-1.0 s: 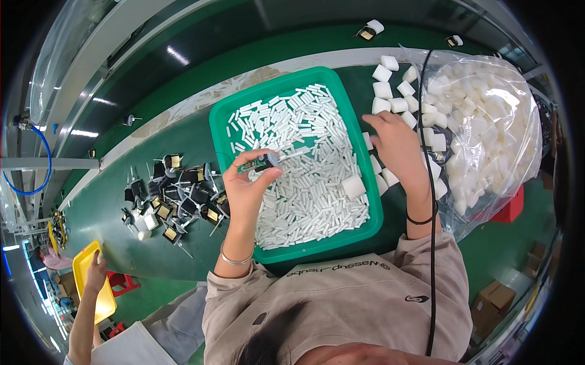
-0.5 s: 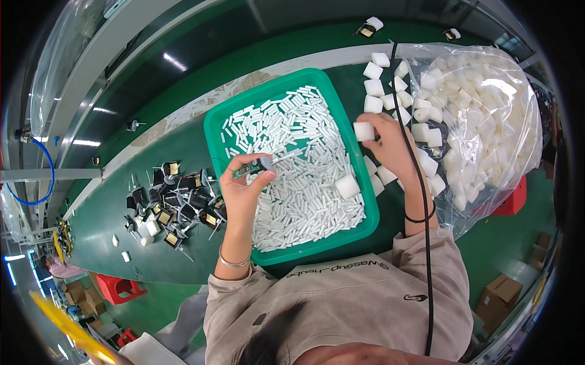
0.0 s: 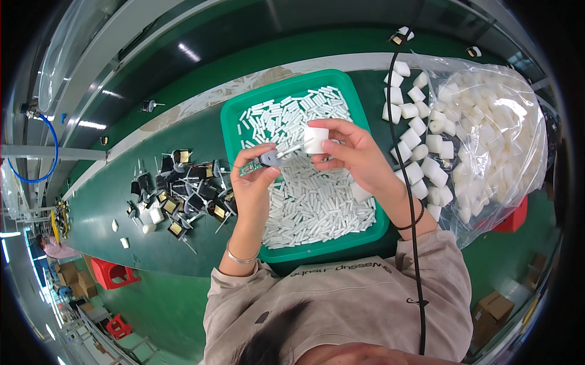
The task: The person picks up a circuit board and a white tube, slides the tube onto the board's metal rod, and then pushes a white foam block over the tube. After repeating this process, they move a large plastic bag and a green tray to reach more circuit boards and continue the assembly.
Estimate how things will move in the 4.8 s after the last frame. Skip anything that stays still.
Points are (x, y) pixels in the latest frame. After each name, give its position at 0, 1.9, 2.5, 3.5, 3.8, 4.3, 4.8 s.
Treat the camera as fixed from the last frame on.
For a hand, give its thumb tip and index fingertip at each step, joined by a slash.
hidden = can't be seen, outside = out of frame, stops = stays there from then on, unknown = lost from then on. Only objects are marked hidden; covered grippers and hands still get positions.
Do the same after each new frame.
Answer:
black circuit board with metal rod: (263, 162) (300, 67) (256, 52) (282, 37) stops
white foam block: (315, 140) (318, 61) (267, 41) (292, 28) stops
black circuit board with metal rod: (149, 106) (149, 106) (149, 106) (236, 106) (254, 149) (255, 148) (273, 161)
small white tube: hidden hidden hidden hidden (309, 133) (305, 139) (300, 155)
green tray of white tubes: (303, 166) (303, 166) (291, 127) (299, 153) stops
left hand: (280, 165)/(266, 147) (313, 74)/(308, 73) (271, 38)/(253, 42) (248, 111)/(244, 94) (278, 152)/(263, 134) (279, 155)/(263, 140) (293, 161)/(289, 150)
right hand: (323, 149)/(311, 125) (348, 107)/(358, 79) (312, 203)/(313, 196) (319, 119)/(314, 113) (314, 136)/(309, 127) (320, 138)/(313, 128) (314, 155)/(313, 147)

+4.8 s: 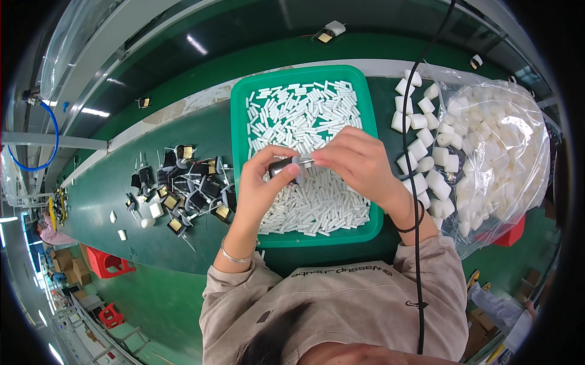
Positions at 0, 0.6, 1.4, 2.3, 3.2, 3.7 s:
small white tube: (308, 161) (307, 166) (308, 173) (310, 166) (302, 166) hidden
white foam block: hidden hidden hidden (323, 169) (311, 166) (312, 173)
left hand: (300, 165)/(296, 154) (295, 175)/(288, 157) (300, 171)/(296, 160) (289, 174)/(284, 154) (285, 176)/(284, 156) (301, 187)/(291, 165)
right hand: (322, 161)/(323, 154) (320, 165)/(322, 156) (318, 178)/(315, 165) (329, 179)/(322, 155) (317, 171)/(310, 147) (323, 177)/(322, 155)

